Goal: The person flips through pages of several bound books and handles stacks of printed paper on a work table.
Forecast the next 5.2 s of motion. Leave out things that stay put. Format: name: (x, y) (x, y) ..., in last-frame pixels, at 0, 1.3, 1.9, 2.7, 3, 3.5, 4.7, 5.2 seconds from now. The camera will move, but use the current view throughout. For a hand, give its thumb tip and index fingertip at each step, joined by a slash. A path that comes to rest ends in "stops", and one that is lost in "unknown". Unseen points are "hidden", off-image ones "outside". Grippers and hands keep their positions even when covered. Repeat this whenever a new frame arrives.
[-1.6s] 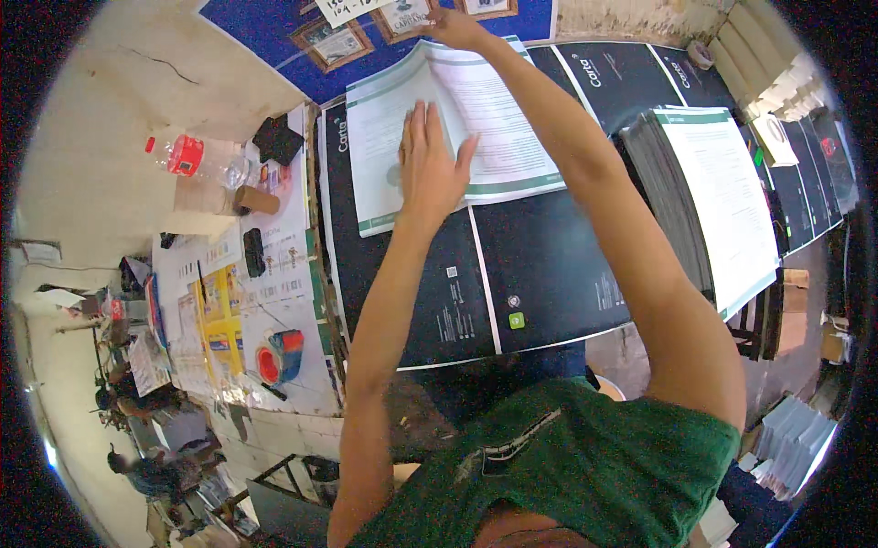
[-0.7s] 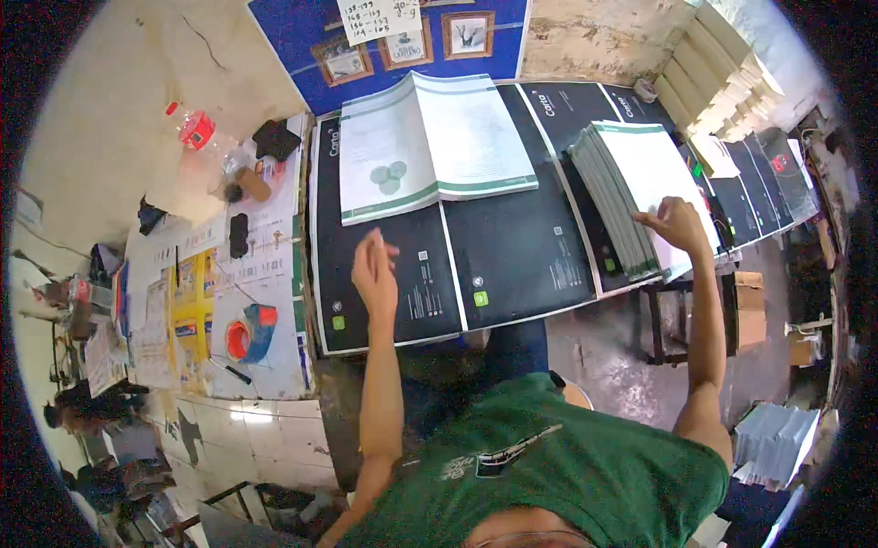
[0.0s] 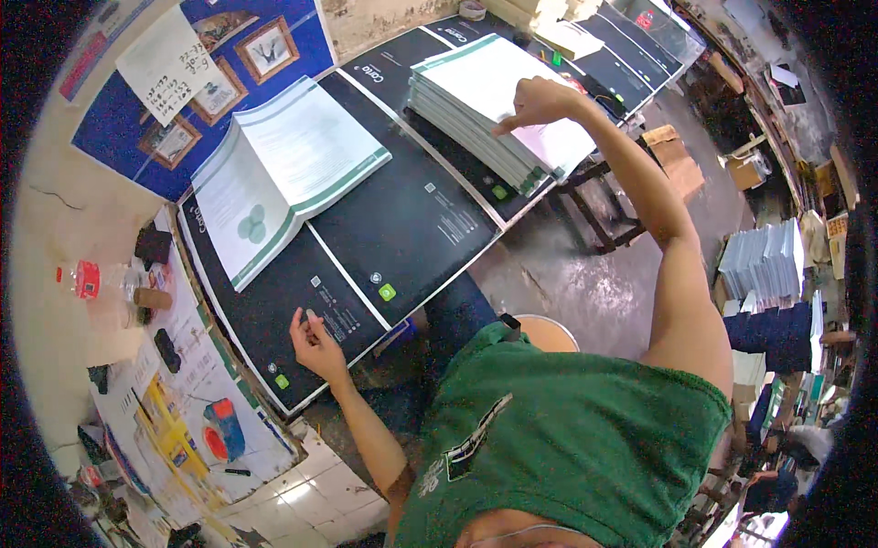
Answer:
folded white sheet with green borders: (505, 99) (510, 90) (523, 86) (556, 59) (536, 35) (335, 173) (272, 159) (263, 164)
left hand: (311, 314)/(300, 309) (314, 315)/(302, 309) (314, 314)/(304, 309) (319, 315)/(310, 309) (329, 297)/(318, 289) (264, 267)/(257, 252) (195, 255)/(177, 243) (289, 193)/(280, 179)
right hand: (497, 133)/(533, 118) (505, 132)/(507, 108) (516, 130)/(512, 108) (625, 57)/(622, 57) (639, 41)/(628, 43) outside (327, 87)/(312, 90) (328, 90)/(317, 93)

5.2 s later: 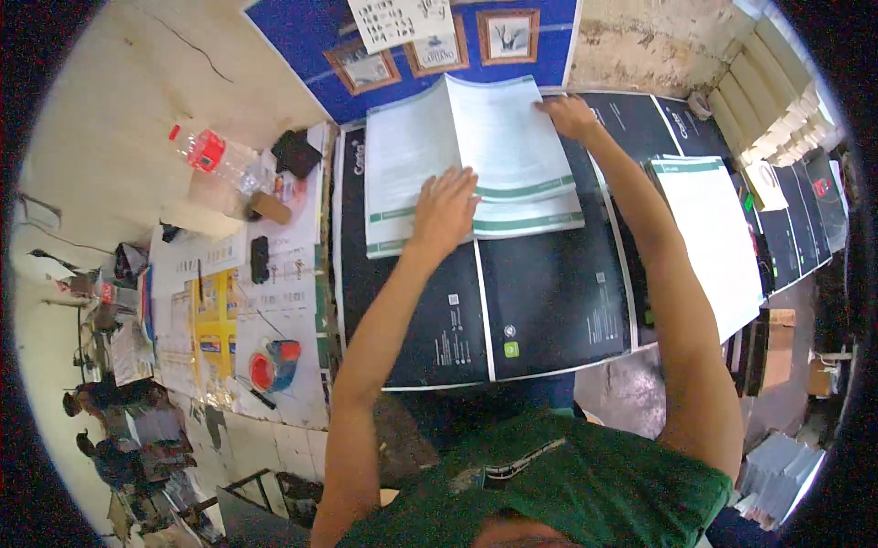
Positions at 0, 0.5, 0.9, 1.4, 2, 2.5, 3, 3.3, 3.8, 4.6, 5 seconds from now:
folded sheet with green chapter page: (716, 236) (716, 236) (716, 236) (716, 253) (761, 255) (754, 240) (549, 203) (281, 152) (461, 179) (465, 167) (472, 198)
left hand: (476, 199)/(473, 178) (472, 196)/(469, 175) (424, 245)/(418, 227) (435, 309)/(429, 295) (436, 313)/(430, 300) (517, 293)/(521, 261) (355, 181)/(357, 160) (265, 175)/(256, 154) (389, 247)/(387, 212) (484, 235)/(475, 203) (489, 162)/(457, 135)
right hand: (551, 110)/(538, 105) (585, 101)/(575, 70) (674, 247)/(699, 246) (698, 253)/(713, 260) (765, 273)/(766, 267) (816, 266)/(816, 274) (702, 36)/(738, 63) (596, 66)/(580, 55) (561, 130)/(543, 122) (584, 141)/(559, 108) (724, 265)/(729, 219)

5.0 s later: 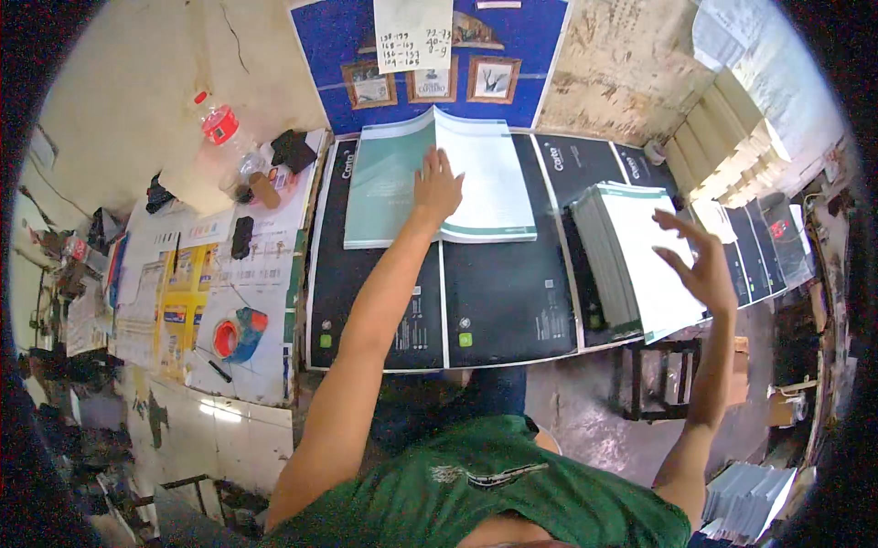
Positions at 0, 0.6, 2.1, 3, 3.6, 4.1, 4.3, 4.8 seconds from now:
folded white sheet with green borders: (652, 253) (654, 254) (721, 229) (417, 107) (446, 166) (441, 163) (440, 161) (451, 174)
left hand: (461, 180)/(438, 155) (386, 217)/(368, 199) (497, 296)/(483, 265) (306, 141)/(299, 132) (376, 201)/(378, 178) (451, 209)/(447, 189) (452, 204)/(446, 185) (396, 280)/(387, 266)
right hand: (655, 250)/(656, 212) (626, 271)/(645, 272) (754, 210)/(751, 201) (569, 110)/(571, 107) (524, 149)/(519, 143) (526, 148)/(528, 143) (571, 173)/(585, 166) (626, 273)/(650, 270)

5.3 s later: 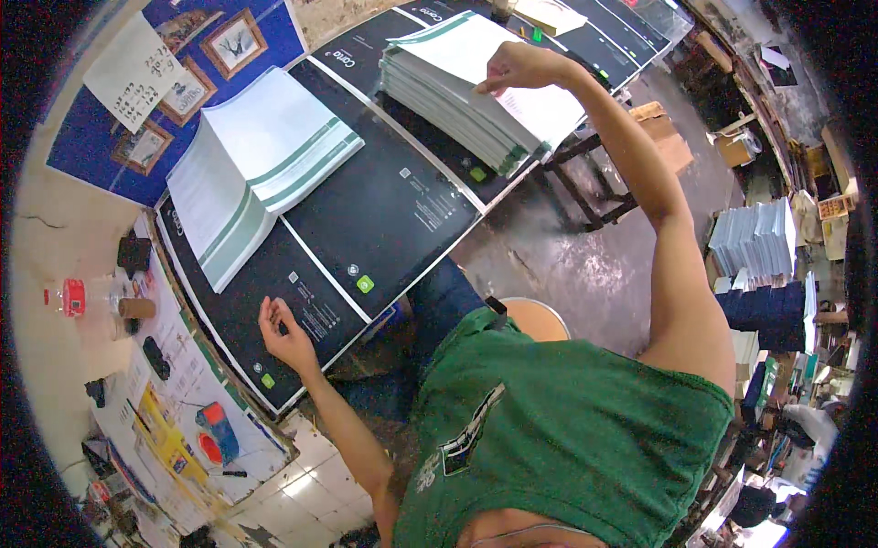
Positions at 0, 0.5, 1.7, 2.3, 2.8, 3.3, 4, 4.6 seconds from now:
folded text sheet with green back page: (483, 75) (483, 74) outside (381, 95) (222, 139) (259, 166) (259, 166) (249, 170)
left hand: (280, 303)/(268, 297) (281, 302)/(268, 297) (322, 268)/(297, 254) (231, 229)/(239, 207) (147, 293)/(134, 270) (228, 225)/(206, 210) (284, 208)/(273, 199) (264, 155)/(228, 149)
right hand: (479, 92)/(499, 90) (480, 93)/(500, 89) outside outside (294, 49)/(283, 45) (321, 88)/(311, 87) (209, 114)/(210, 113) outside

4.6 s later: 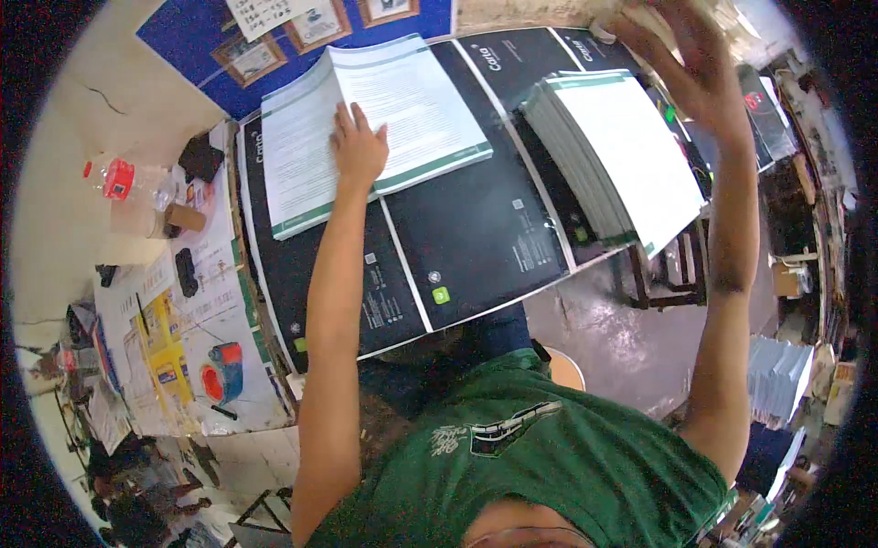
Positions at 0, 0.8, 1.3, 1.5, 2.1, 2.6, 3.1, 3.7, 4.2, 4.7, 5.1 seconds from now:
folded white sheet with green borders: (631, 153) (631, 153) (649, 163) (642, 158) (636, 157) (633, 156) (646, 160) (651, 162) (647, 151) (646, 151) (645, 144)
left hand: (388, 118)/(353, 95) (347, 290)/(321, 280) (357, 292)/(334, 280) (357, 293)/(335, 283) (362, 293)/(340, 283) (362, 293)/(340, 283) (359, 293)/(339, 283) (361, 289)/(342, 279) (366, 293)/(349, 282) (369, 278)/(349, 266) (386, 189)/(370, 159)
right hand: (603, 22)/outside (611, 180)/(645, 176) (634, 172)/(648, 181) (629, 168)/(644, 177) (626, 172)/(645, 164) (615, 188)/(631, 184) (636, 165)/(629, 145) (625, 186)/(633, 167) stops

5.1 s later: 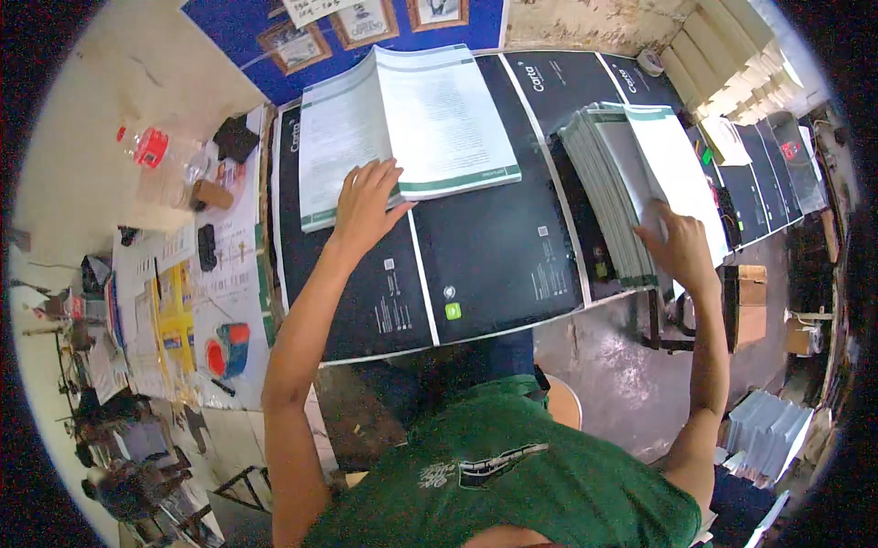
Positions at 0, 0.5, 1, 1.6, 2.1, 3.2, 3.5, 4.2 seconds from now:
left hand: (410, 201)/(397, 169) (407, 201)/(398, 172) (377, 277)/(376, 268) (384, 291)/(381, 286) (382, 286)/(380, 281) (393, 288)/(386, 277) stops

